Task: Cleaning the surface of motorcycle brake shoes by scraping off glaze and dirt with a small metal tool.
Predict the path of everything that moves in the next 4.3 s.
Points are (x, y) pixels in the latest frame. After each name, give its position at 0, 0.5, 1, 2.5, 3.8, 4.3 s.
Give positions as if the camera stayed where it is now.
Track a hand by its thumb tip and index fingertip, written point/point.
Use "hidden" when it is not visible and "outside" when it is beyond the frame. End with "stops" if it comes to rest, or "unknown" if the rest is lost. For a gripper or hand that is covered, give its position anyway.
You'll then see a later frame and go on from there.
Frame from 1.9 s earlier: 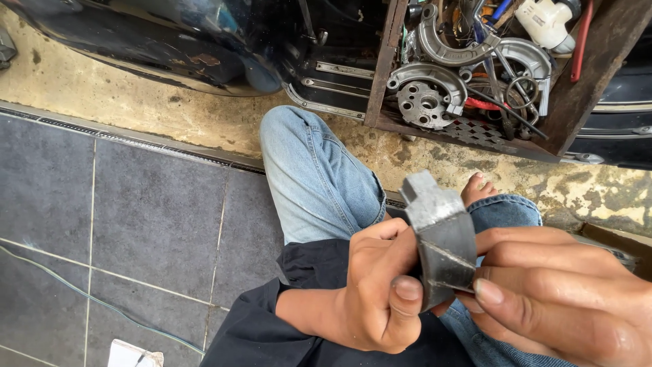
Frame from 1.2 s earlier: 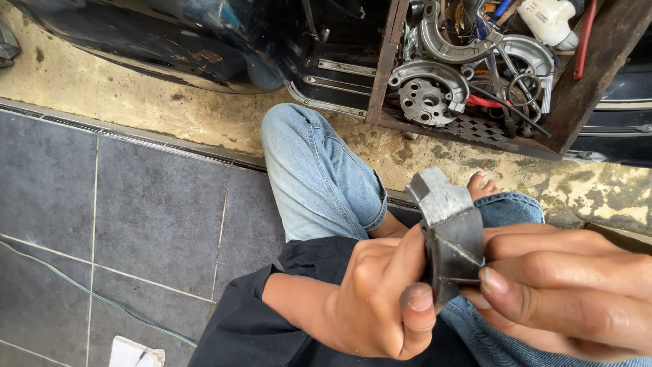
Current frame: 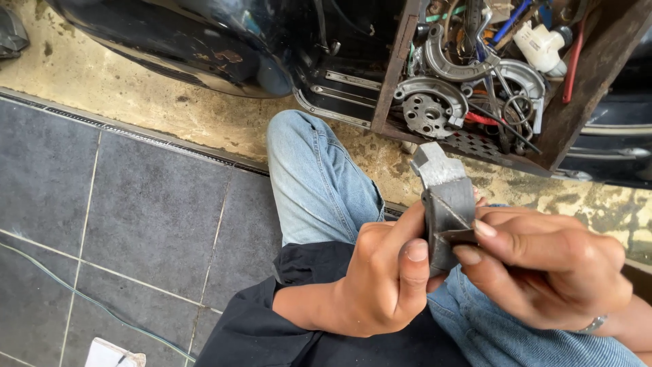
grooved brake shoe: (447, 206) (443, 202) (453, 210) (479, 222) (482, 237) (470, 226)
small flat grey scraper: (459, 236) (468, 217) (486, 216) (502, 266) (526, 186) (505, 106)
left hand: (427, 236)/(466, 197) (426, 238)/(435, 211) (435, 246)/(435, 221) (445, 241)/(498, 226) (451, 253)/(488, 267) (440, 238)/(485, 251)
right hand: (466, 259)/(484, 229) (476, 240)/(492, 225) (496, 234)/(503, 207) (502, 281)/(505, 251) (526, 197)/(543, 152) (507, 120)/(513, 103)

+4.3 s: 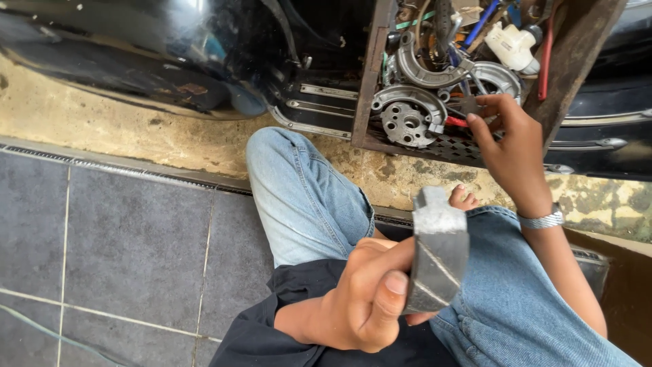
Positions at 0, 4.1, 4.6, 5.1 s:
grooved brake shoe: (438, 253) (290, 205) (307, 200) (310, 197)
red-handled wire brush: (546, 56) (546, 56) (546, 56) (595, 3)
left hand: (408, 272)/(456, 274) (267, 206)/(312, 212) (287, 198)/(325, 220) (288, 196)/(330, 213)
right hand: (473, 120)/(477, 102) outside (501, 74)/(514, 66) (550, 55)/(566, 45)

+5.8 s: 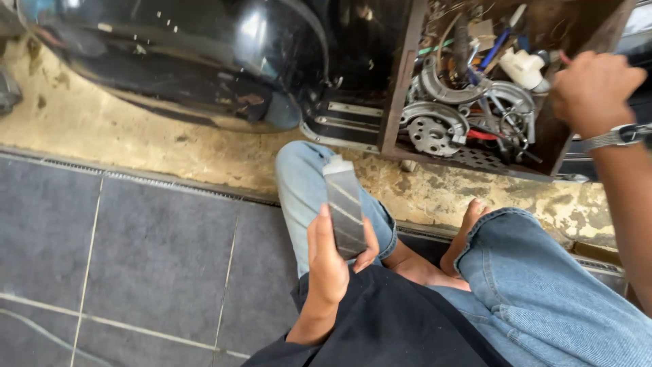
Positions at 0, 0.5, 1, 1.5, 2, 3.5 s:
grooved brake shoe: (345, 207) (361, 201) (320, 205) (300, 204) (316, 201) (355, 211)
red-handled wire brush: (564, 59) (396, 248) (439, 253) (384, 288) (341, 312) (347, 339)
left hand: (325, 207)/(366, 245) (352, 226)/(385, 229) (311, 226)/(352, 236) (289, 228)/(343, 248) (302, 228)/(347, 226) (344, 241)/(388, 232)
right hand: (571, 92)/(587, 81) (478, 231)/(458, 196) (517, 241)/(482, 212) (479, 236)/(443, 214) (450, 236)/(423, 229) (463, 239)/(456, 231)

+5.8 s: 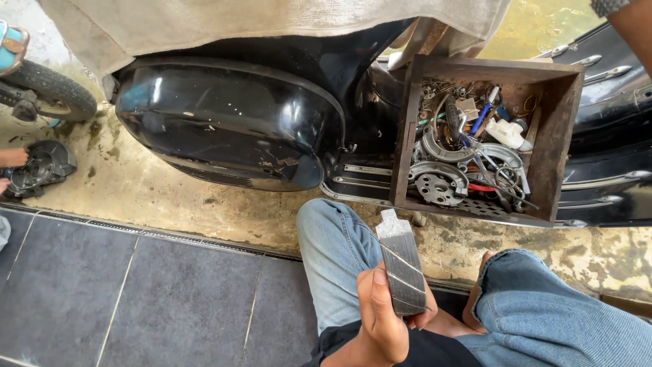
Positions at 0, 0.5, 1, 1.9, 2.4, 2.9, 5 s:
grooved brake shoe: (401, 265) (401, 261) (403, 262) (480, 241) (393, 220) (383, 224) (389, 219)
left hand: (387, 273)/(423, 286) (383, 268)/(419, 289) (389, 269)/(420, 298) (464, 247)/(487, 275) (384, 228)/(414, 247) (369, 228)/(399, 246) (375, 221)/(402, 240)

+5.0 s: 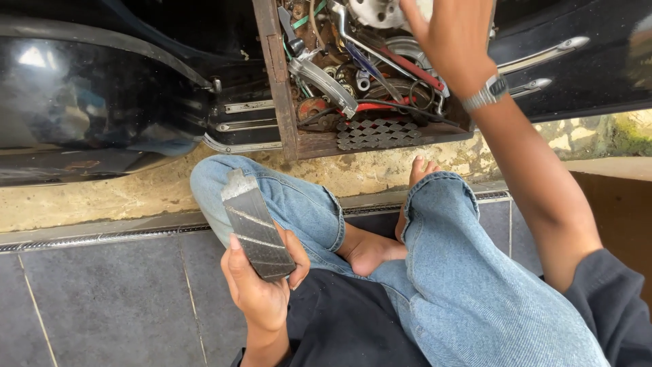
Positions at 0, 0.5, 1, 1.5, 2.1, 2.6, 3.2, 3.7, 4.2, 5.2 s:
grooved brake shoe: (257, 226) (264, 230) (276, 236) (282, 236) (258, 249) (260, 258) (313, 329) (330, 364) (334, 354) outside
small flat grey scraper: hidden hidden hidden outside hidden hidden (426, 220) (422, 269) (421, 300) (412, 317)
crankshaft with perforated steel disc: hidden (383, 12) (383, 12) (383, 12) (346, 40) (341, 111) (320, 141) stops
left hand: (234, 238)/(279, 250) (244, 241)/(288, 255) (253, 246)/(301, 267) (258, 242)/(302, 266) (234, 251)/(289, 280) (238, 261)/(291, 282) (284, 351)/(340, 353) outside outside/(374, 331) outside/(347, 365)

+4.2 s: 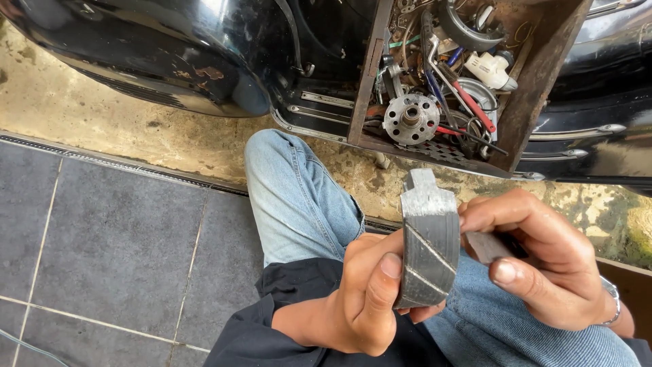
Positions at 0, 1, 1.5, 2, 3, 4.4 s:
grooved brake shoe: (428, 242) (394, 237) (397, 243) (367, 256) (372, 246) (371, 231)
small flat grey scraper: (489, 247) (491, 243) (501, 259) (446, 280) (436, 268) (427, 267)
left hand: (394, 257)/(459, 241) (421, 285)/(434, 256) (394, 289)/(430, 241) (347, 308)/(411, 261) (361, 297)/(444, 248) (374, 283)/(413, 221)
right hand: (500, 263)/(466, 229) (493, 238)/(471, 238) (489, 258)/(491, 248) (465, 279)/(468, 257) (455, 283)/(426, 259) (448, 266)/(445, 272)

